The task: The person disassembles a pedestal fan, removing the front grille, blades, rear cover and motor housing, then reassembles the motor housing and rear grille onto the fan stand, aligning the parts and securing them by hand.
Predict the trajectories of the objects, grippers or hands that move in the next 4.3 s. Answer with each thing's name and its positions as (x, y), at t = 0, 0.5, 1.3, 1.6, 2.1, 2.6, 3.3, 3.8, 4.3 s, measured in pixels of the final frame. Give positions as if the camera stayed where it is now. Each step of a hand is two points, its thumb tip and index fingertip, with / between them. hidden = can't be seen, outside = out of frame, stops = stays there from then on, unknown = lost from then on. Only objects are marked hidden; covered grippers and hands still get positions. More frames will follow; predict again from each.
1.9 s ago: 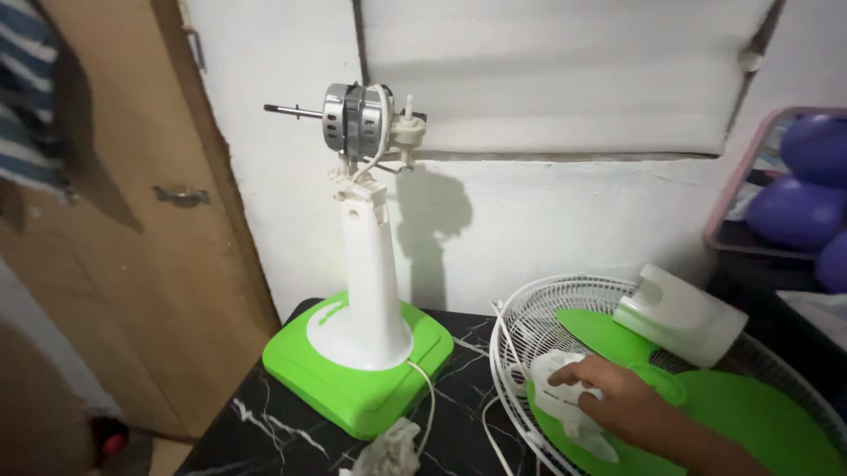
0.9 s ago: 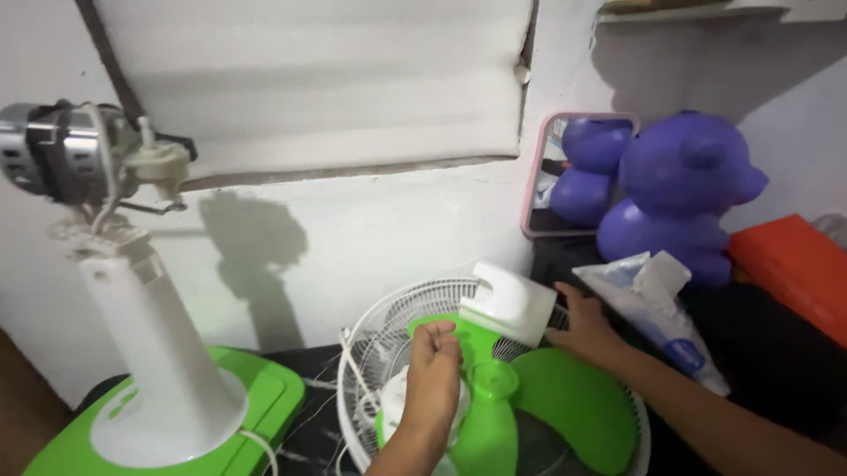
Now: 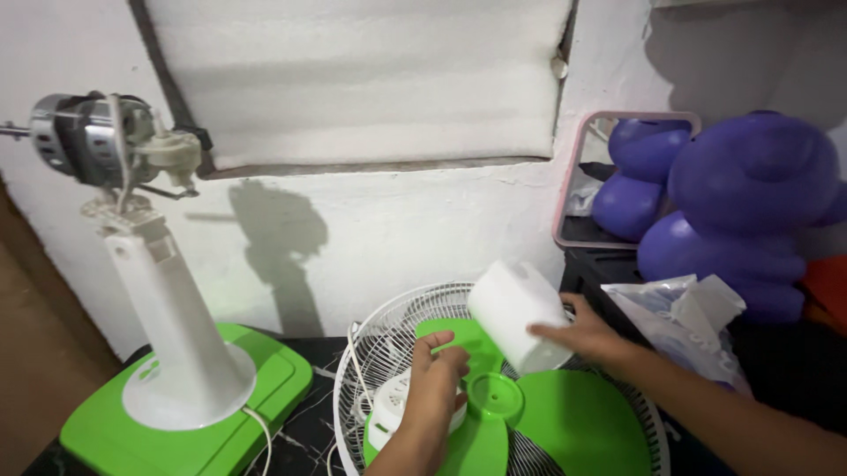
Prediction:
white cylindrical motor housing: (520, 316) (472, 300) (281, 236) (252, 174) (296, 163) (275, 150) (165, 140) (140, 138) (149, 138)
left hand: (460, 352)/(450, 339) (430, 284)/(467, 308) (273, 209)/(245, 289) (236, 180)/(209, 229) (217, 196)/(221, 191) (211, 200)/(224, 193) (120, 197)/(203, 188) (143, 181)/(203, 169) (162, 192)/(215, 185)
right hand: (531, 328)/(554, 296) (559, 295)/(488, 332) (347, 265)/(400, 214) (345, 179)/(360, 170) (370, 160)/(380, 169) (335, 148)/(337, 151) (223, 140)/(284, 119) (199, 134)/(240, 106) (195, 133)/(212, 113)

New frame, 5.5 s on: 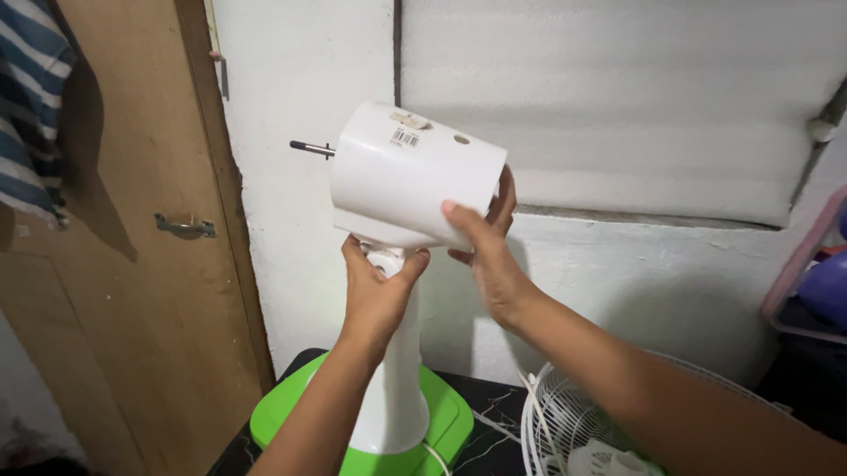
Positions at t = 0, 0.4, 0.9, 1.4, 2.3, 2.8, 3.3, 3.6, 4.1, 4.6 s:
white cylindrical motor housing: (417, 176) (428, 176) (494, 226) stops
fan stand with green base and motor: (400, 344) (512, 415) stops
left hand: (425, 255)/(362, 228) (443, 299)/(338, 283) (563, 332)/(461, 316) (838, 474)/(727, 385) outside outside outside/(824, 438) outside outside outside
right hand: (453, 208)/(506, 169) (465, 233)/(522, 192) (551, 296)/(587, 250) outside unknown

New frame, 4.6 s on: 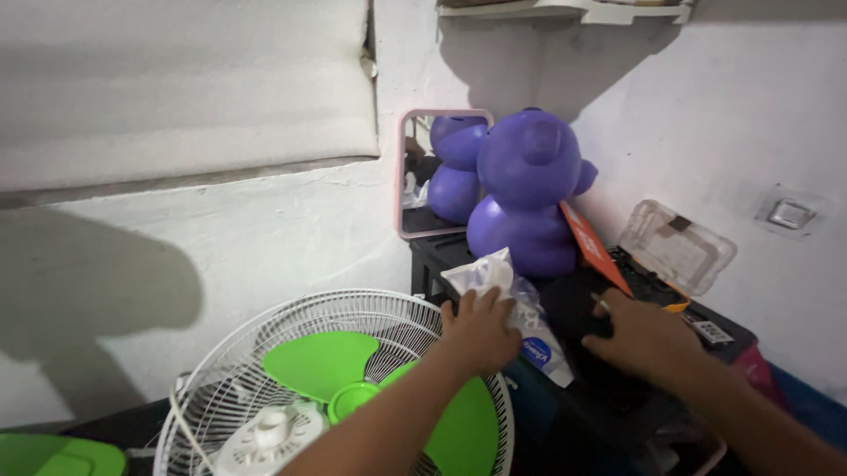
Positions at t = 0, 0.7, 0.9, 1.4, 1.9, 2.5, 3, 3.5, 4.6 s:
green fan blade: (355, 401) (355, 401) (355, 401) (355, 401) (355, 401) (355, 401) (355, 401) (355, 401) (332, 300)
round white motor face plate: (271, 439) (271, 439) (271, 439) (271, 439) (271, 439) (271, 439) (251, 452) (224, 461) outside
orange and black screwdriver: (603, 307) (704, 233) (694, 232) (726, 241) (630, 283) (426, 421) (376, 439) (379, 422) hidden
black pouch: (582, 311) (648, 271) (635, 270) (654, 255) (566, 308) stops
left hand: (516, 333)/(510, 298) (556, 378)/(538, 318) (557, 395)/(552, 334) (518, 333)/(518, 318) (521, 342)/(511, 312) (222, 436)/(215, 411) outside/(236, 449) outside/(279, 410) (234, 324)/(245, 318)
right hand: (585, 346)/(602, 312) (671, 253)/(686, 249) (661, 251)/(675, 242) (686, 233)/(693, 234) (609, 297)/(621, 281) (415, 436)/(416, 421) (376, 461)/(338, 406) (379, 438)/(347, 420) (372, 296)/(373, 291)

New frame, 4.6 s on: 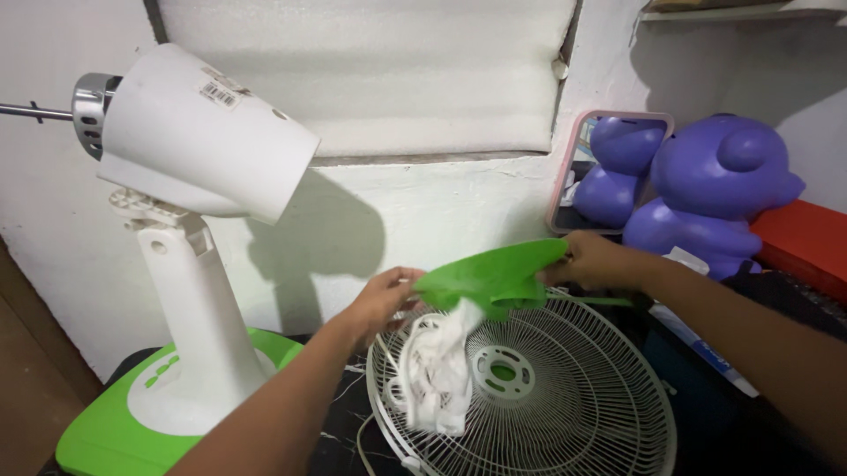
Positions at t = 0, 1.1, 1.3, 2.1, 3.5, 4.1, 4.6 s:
fan stand with green base and motor: (196, 315) (196, 315) (196, 315) (196, 315) (205, 323) (248, 346) (248, 346)
green fan blade: (500, 278) (530, 268) (536, 278) (471, 368) (484, 367) stops
white wire fan grille: (516, 383) (509, 392) (479, 399) (458, 383) stops
orange and black screwdriver: hidden hidden hidden hidden (526, 409) (580, 358) (550, 358)
left hand: (421, 283)/(424, 281) (380, 398)/(381, 404) (350, 412)/(353, 417) (286, 382)/(229, 358) (246, 342)/(167, 317) (593, 378)/(557, 326) (570, 375)/(573, 375)
right hand: (542, 279)/(539, 276) (562, 291)/(564, 285) (568, 303)/(569, 299) (506, 403)/(472, 387) (505, 418)/(484, 400) (571, 314)/(543, 318) (649, 323)/(644, 295)

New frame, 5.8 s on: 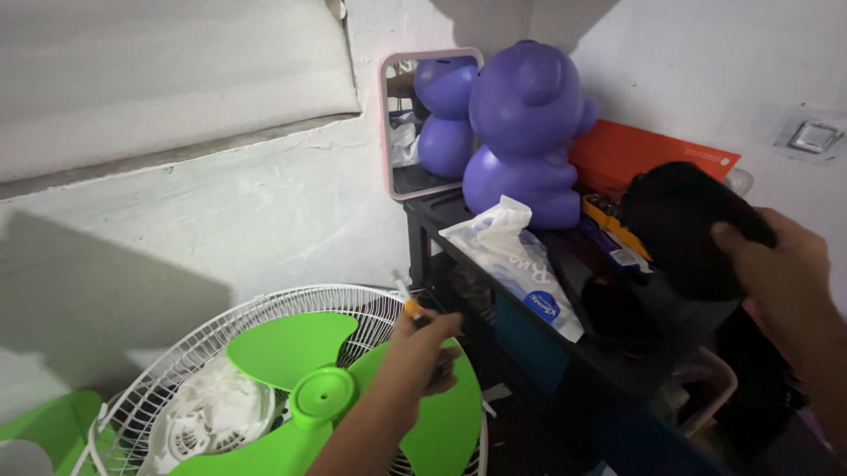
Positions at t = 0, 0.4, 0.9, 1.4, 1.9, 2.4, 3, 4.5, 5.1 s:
orange and black screwdriver: (413, 308) (469, 268) (468, 267) (461, 263) (413, 249) (326, 272) outside outside outside
black pouch: (688, 227) (633, 233) (595, 257) (598, 270) (598, 270) (598, 270) hidden hidden hidden
left hand: (455, 322)/(439, 322) (517, 273)/(486, 276) (512, 276)/(482, 280) (509, 278)/(477, 276) (461, 255)/(430, 254) (373, 278)/(352, 276) (112, 465)/(97, 466) outside outside
right hand: (718, 231)/(719, 221) (662, 234)/(677, 215) (600, 281)/(600, 230) (654, 99)/outside (641, 26)/outside outside (209, 444)/(178, 431) (239, 410)/(238, 399) (58, 458)/(79, 430)

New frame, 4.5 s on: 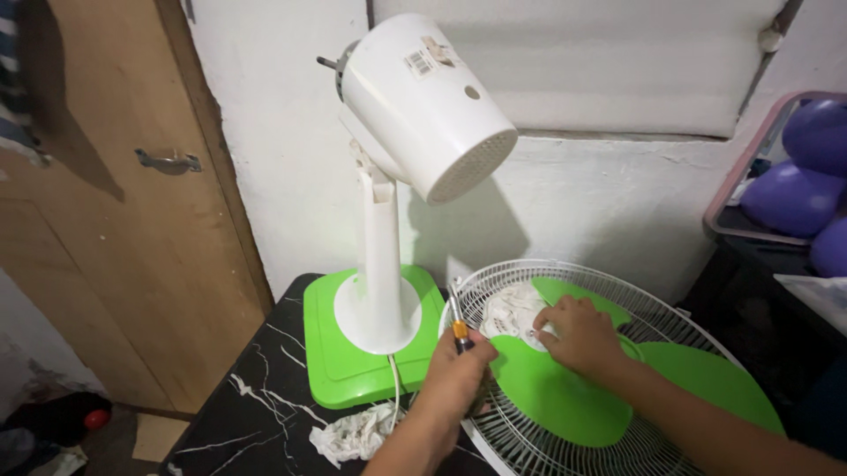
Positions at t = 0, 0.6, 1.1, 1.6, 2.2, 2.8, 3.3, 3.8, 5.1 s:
white cylindrical motor housing: (426, 108) (426, 108) (426, 108) (403, 98) (396, 92) (401, 93) (462, 119) (519, 184) (559, 185)
orange and black screwdriver: (459, 331) (452, 303) (545, 247) (517, 114) (483, 82) (485, 80) (557, 188) (598, 281) (593, 329)
left hand: (491, 348)/(483, 342) (463, 305)/(474, 311) (500, 248)/(427, 223) (438, 178)/(332, 128) (382, 131)/(334, 123) (381, 129)/(337, 127) (477, 209)/(416, 151) (539, 277)/(523, 210) (568, 331)/(573, 321)
right hand: (541, 338)/(541, 330) (494, 297)/(485, 289) (509, 256)/(501, 248) (470, 96)/(486, 91) (440, 52)/(467, 84) (442, 48)/(466, 85) (559, 98)/(523, 134) (630, 200)/(550, 230) (550, 287)/(524, 276)

